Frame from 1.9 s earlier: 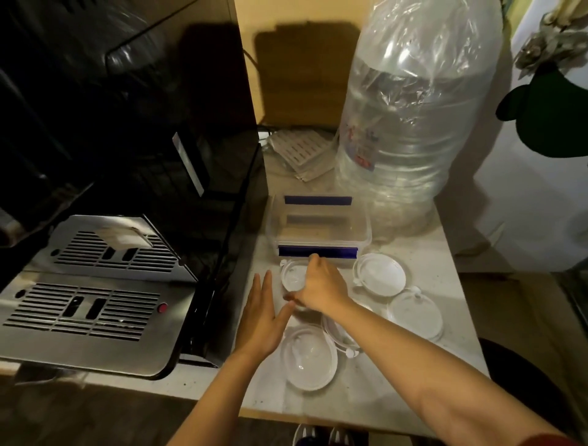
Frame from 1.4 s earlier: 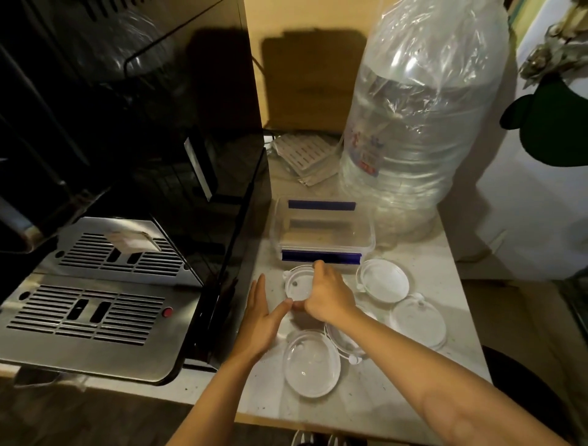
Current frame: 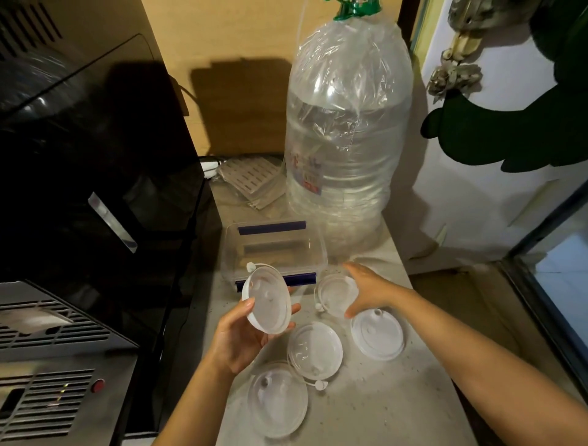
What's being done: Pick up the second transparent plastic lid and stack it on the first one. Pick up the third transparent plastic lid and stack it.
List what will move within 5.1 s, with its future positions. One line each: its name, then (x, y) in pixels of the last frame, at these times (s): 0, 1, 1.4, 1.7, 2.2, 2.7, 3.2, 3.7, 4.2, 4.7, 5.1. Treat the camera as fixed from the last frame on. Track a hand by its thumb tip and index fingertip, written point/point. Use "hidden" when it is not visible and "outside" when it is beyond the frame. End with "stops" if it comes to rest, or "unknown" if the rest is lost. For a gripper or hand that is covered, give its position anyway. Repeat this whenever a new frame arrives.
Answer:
translucent round plastic lid: (267, 299) (280, 291) (267, 296) (262, 299) (250, 310) (234, 333) (230, 329) (251, 289) (252, 274) (245, 274) (242, 273)
translucent round plastic lid: (336, 292) (331, 258) (289, 286) (279, 291) (264, 304) (249, 326) (245, 322) (262, 282) (260, 270) (253, 271) (250, 270)
translucent round plastic lid: (315, 350) (315, 350) (315, 350) (315, 350) (315, 350) (312, 359) (313, 330) (303, 270) (274, 267) (262, 272) (256, 271)
left hand: (258, 312)/(283, 281) (279, 308)/(291, 267) (297, 326)/(297, 266) (291, 328)/(286, 258) (282, 335)/(273, 268) (257, 356)/(264, 299) (253, 351)/(259, 295) (283, 316)/(266, 245) (288, 303)/(269, 226) (283, 301)/(268, 232) (277, 293)/(264, 242)
right hand: (343, 318)/(342, 260) (317, 277)/(325, 217) (273, 300)/(283, 246) (263, 311)/(271, 260) (272, 313)/(277, 265) (334, 375)/(280, 336) (339, 354)/(287, 306) (294, 292)/(295, 227) (261, 283)/(262, 226) (246, 288)/(249, 234) (259, 269)/(268, 236)

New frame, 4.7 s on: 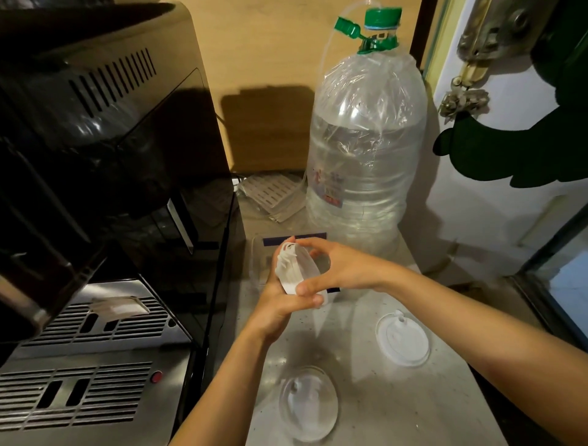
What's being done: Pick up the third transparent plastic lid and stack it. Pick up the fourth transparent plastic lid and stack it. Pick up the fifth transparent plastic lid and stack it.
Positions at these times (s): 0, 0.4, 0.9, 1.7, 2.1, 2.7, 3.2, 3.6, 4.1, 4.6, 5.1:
translucent round plastic lid: (287, 275) (281, 275) (272, 288) (271, 293) (268, 285) (280, 272) (294, 269) (309, 268) (317, 294) (320, 308) (319, 311)
translucent round plastic lid: (292, 273) (287, 274) (277, 285) (276, 290) (274, 283) (286, 271) (300, 268) (314, 268) (322, 293) (326, 308) (325, 310)
translucent round plastic lid: (304, 272) (295, 273) (287, 283) (287, 288) (285, 281) (297, 271) (312, 268) (329, 267) (338, 296) (341, 311) (340, 313)
translucent round plastic lid: (308, 404) (308, 404) (308, 404) (308, 334) (327, 258) (306, 267) (317, 268) (333, 267) (339, 294) (342, 308) (341, 310)
translucent round plastic lid: (402, 339) (402, 339) (402, 339) (402, 339) (402, 339) (402, 339) (402, 339) (402, 339) (407, 340) (398, 342) (393, 291)
left hand: (323, 300)/(303, 239) (315, 293)/(297, 249) (305, 301)/(288, 268) (304, 307)/(289, 268) (300, 299)/(281, 253) (317, 288)/(313, 247) (333, 286)/(335, 256) (346, 289)/(340, 254) (353, 322)/(345, 278) (350, 329)/(343, 288) (348, 330)/(342, 291)
right hand: (290, 288)/(287, 240) (297, 271)/(301, 243) (296, 416)/(300, 350) (306, 358)/(308, 301) (323, 289)/(321, 228) (309, 304)/(286, 228) (322, 303)/(299, 229) (341, 300)/(325, 221) (382, 342)/(395, 292) (379, 354)/(395, 312) (373, 299)/(377, 251)

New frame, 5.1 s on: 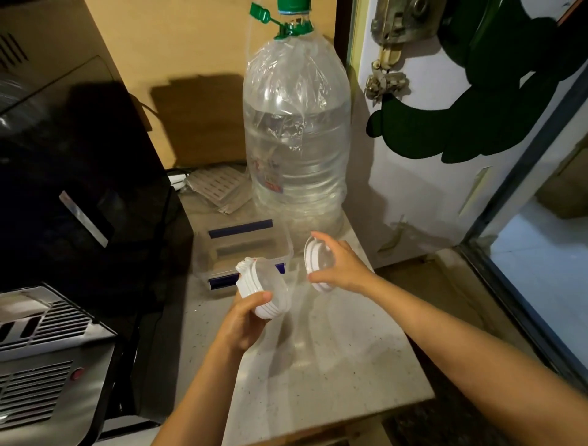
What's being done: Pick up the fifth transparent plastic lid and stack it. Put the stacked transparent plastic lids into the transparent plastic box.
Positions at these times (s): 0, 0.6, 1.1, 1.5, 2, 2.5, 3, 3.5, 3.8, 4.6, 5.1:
translucent round plastic lid: (248, 291) (239, 271) (219, 272) (208, 276) (197, 280) (202, 277) (213, 270) (219, 264) (218, 261) (220, 221) (244, 210)
translucent round plastic lid: (254, 289) (244, 269) (223, 270) (212, 273) (202, 276) (207, 273) (218, 267) (224, 261) (222, 258) (224, 218) (244, 212)
translucent round plastic lid: (259, 288) (250, 268) (228, 269) (217, 271) (208, 274) (212, 271) (222, 265) (228, 259) (227, 256) (228, 214) (245, 213)
translucent round plastic lid: (269, 287) (260, 273) (240, 274) (227, 275) (214, 273) (218, 269) (228, 263) (234, 259) (232, 255) (232, 211) (246, 215)
translucent round plastic lid: (319, 264) (276, 239) (257, 250) (246, 257) (236, 262) (229, 264) (238, 258) (243, 256) (239, 254) (232, 207) (241, 210)
left hand: (273, 303)/(273, 269) (261, 278)/(269, 245) (242, 282)/(256, 244) (231, 287)/(246, 245) (220, 291)/(240, 246) (227, 287)/(241, 247) (235, 276)/(249, 242) (240, 264)/(255, 239) (249, 259)/(254, 237) (246, 208)/(234, 199) (231, 211)/(227, 193)
right hand: (306, 274)/(310, 230) (302, 224)/(261, 213) (264, 224)/(239, 226) (255, 233)/(245, 234) (239, 250)/(231, 247) (236, 247)/(230, 220) (245, 239)/(227, 214) (259, 269)/(242, 231) (253, 265)/(238, 229) (234, 256)/(222, 197) (248, 208)/(230, 198)

